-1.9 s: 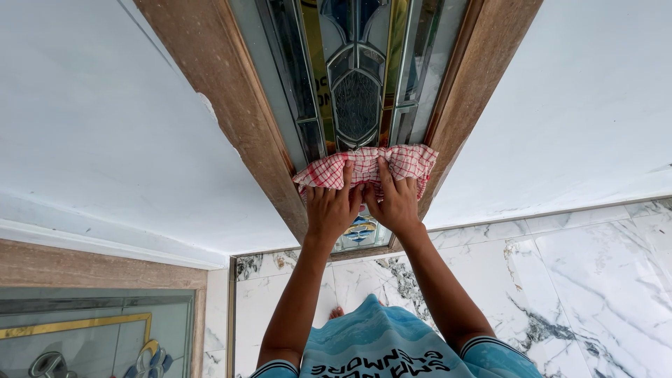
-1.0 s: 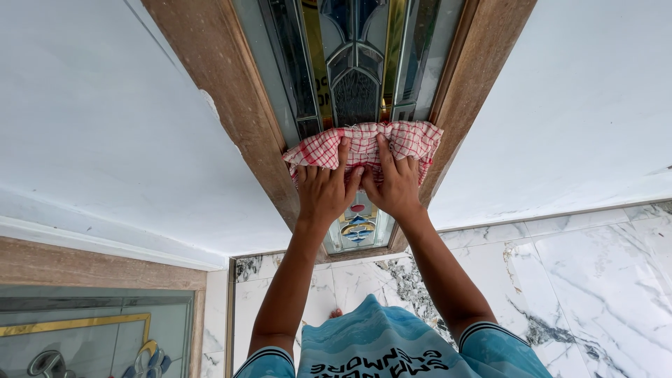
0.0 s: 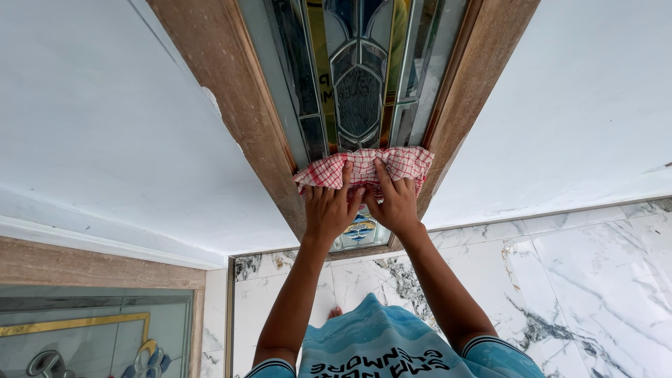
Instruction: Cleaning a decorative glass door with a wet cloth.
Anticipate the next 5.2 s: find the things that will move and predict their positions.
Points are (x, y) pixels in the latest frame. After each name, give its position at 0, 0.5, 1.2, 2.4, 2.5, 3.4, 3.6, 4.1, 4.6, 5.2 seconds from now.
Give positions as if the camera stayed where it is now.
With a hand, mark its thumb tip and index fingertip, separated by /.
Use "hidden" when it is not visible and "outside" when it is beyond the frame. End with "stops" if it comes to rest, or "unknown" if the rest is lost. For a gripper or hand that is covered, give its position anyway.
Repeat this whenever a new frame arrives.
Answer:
red and white checkered cloth: (364, 168) (365, 141) (364, 156) (368, 161) (366, 168) (367, 135) (367, 142) (366, 167) (365, 169) (367, 140)
left hand: (362, 192)/(347, 164) (360, 166)/(343, 135) (361, 183)/(345, 154) (365, 184)/(352, 156) (364, 191)/(351, 163) (362, 161)/(344, 129) (364, 168)/(348, 137) (362, 192)/(349, 164) (361, 194)/(348, 165) (362, 167)/(344, 134)
right hand: (368, 191)/(378, 160) (371, 166)/(383, 130) (370, 179)/(379, 147) (370, 183)/(387, 152) (369, 189)/(384, 159) (377, 160)/(387, 124) (375, 165)/(389, 130) (373, 189)/(383, 158) (373, 191)/(382, 159) (374, 162)/(387, 126)

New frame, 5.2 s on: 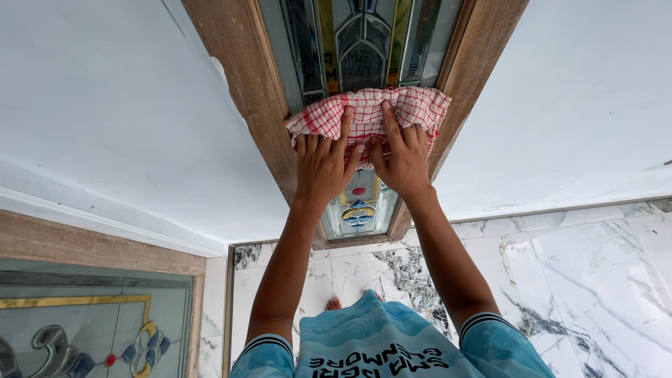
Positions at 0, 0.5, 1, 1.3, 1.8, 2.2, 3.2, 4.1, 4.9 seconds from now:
red and white checkered cloth: (368, 119) (366, 136) (366, 147) (367, 132) (366, 135) (365, 151) (348, 163) (155, 370) outside
left hand: (363, 146)/(346, 111) (362, 160)/(348, 128) (360, 169)/(349, 140) (361, 158)/(349, 125) (360, 160)/(347, 128) (359, 173)/(349, 145) (345, 184)/(326, 162) outside outside
right hand: (374, 141)/(388, 104) (376, 159)/(384, 125) (375, 171)/(383, 139) (376, 156)/(387, 123) (374, 157)/(383, 125) (375, 175)/(381, 143) (359, 183)/(365, 153) (188, 360)/(155, 352) (123, 377)/(85, 368)

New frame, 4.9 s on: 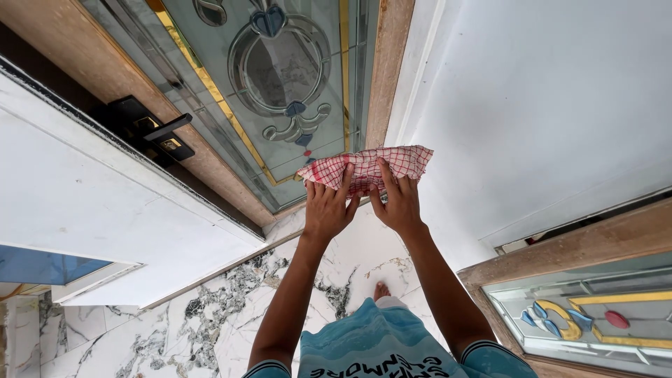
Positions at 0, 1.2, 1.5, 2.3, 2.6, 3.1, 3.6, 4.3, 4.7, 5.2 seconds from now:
red and white checkered cloth: (364, 168) (355, 33) (349, 15) (349, 5) (349, 7) outside outside outside outside outside
left hand: (359, 194)/(349, 165) (354, 60)/(343, 30) (346, 45)/(337, 17) (347, 32)/(338, 1) (346, 34)/(337, 2) outside outside (349, 14)/outside (350, 20)/outside outside
right hand: (373, 185)/(382, 159) (364, 50)/(365, 21) (358, 29)/outside (356, 20)/outside (355, 20)/outside outside outside (356, 15)/outside (354, 8)/outside outside

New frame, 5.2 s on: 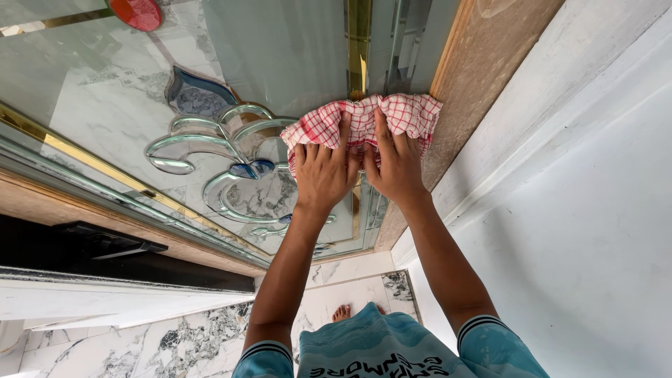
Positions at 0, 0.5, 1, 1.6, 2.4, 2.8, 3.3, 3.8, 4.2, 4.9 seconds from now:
red and white checkered cloth: (361, 126) (360, 116) (359, 147) (361, 149) (361, 115) (361, 138) (361, 144) (361, 119) (362, 118) (361, 148)
left hand: (353, 149)/(345, 115) (350, 140)/(340, 105) (349, 166)/(342, 139) (360, 169)/(345, 141) (369, 147)/(341, 104) (366, 163)/(344, 126) (366, 171)/(344, 136) (370, 151)/(342, 109) (371, 150)/(342, 108) (364, 172)/(344, 140)
right hand: (368, 144)/(379, 108) (366, 138)/(380, 99) (366, 167)/(373, 136) (365, 170)/(374, 136) (364, 139)/(380, 98) (363, 162)/(376, 124) (363, 169)/(375, 133) (363, 143)/(380, 102) (364, 142)/(381, 102) (363, 171)/(376, 136)

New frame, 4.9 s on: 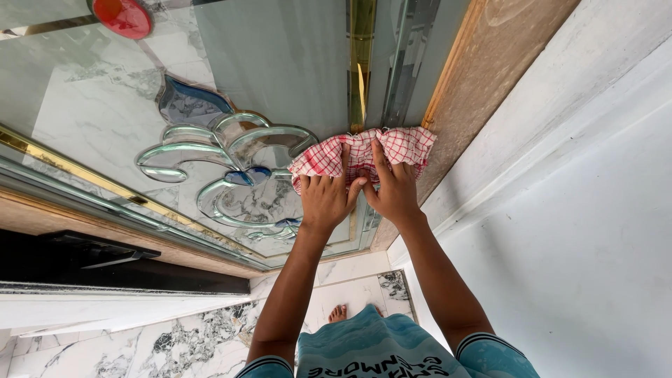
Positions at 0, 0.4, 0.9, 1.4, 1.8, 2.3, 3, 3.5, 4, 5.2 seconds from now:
red and white checkered cloth: (361, 154) (361, 154) (363, 132) (363, 138) (363, 146) (362, 151) (365, 122) (363, 133) (361, 151) (364, 127)
left hand: (364, 179)/(344, 146) (366, 180)/(345, 147) (371, 162)/(344, 121) (370, 166)/(344, 128) (368, 171)/(343, 138) (368, 176)/(343, 143) (375, 155)/(344, 109) (371, 163)/(343, 124) (366, 175)/(342, 143) (371, 160)/(343, 116)
right hand: (362, 177)/(376, 142) (362, 177)/(377, 142) (364, 155)/(381, 117) (366, 161)/(380, 123) (364, 168)/(377, 133) (364, 174)/(376, 138) (364, 146)/(382, 103) (363, 154)/(380, 118) (361, 171)/(375, 138) (361, 148)/(382, 109)

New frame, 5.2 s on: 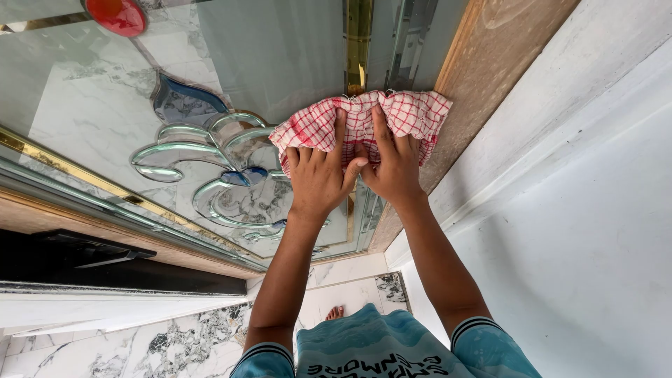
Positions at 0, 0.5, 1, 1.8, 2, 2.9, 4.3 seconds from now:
red and white checkered cloth: (360, 126) (358, 145) (357, 140) (359, 128) (360, 136) (358, 150) (359, 146)
left hand: (367, 159)/(338, 115) (364, 173)/(339, 135) (363, 169)/(340, 130) (364, 161)/(339, 119) (364, 168)/(339, 129) (362, 180)/(339, 144) (363, 175)/(340, 139)
right hand: (357, 147)/(378, 109) (357, 166)/(374, 132) (357, 160)/(375, 124) (359, 150)/(377, 113) (360, 159)/(376, 124) (358, 170)/(372, 137) (358, 168)/(374, 132)

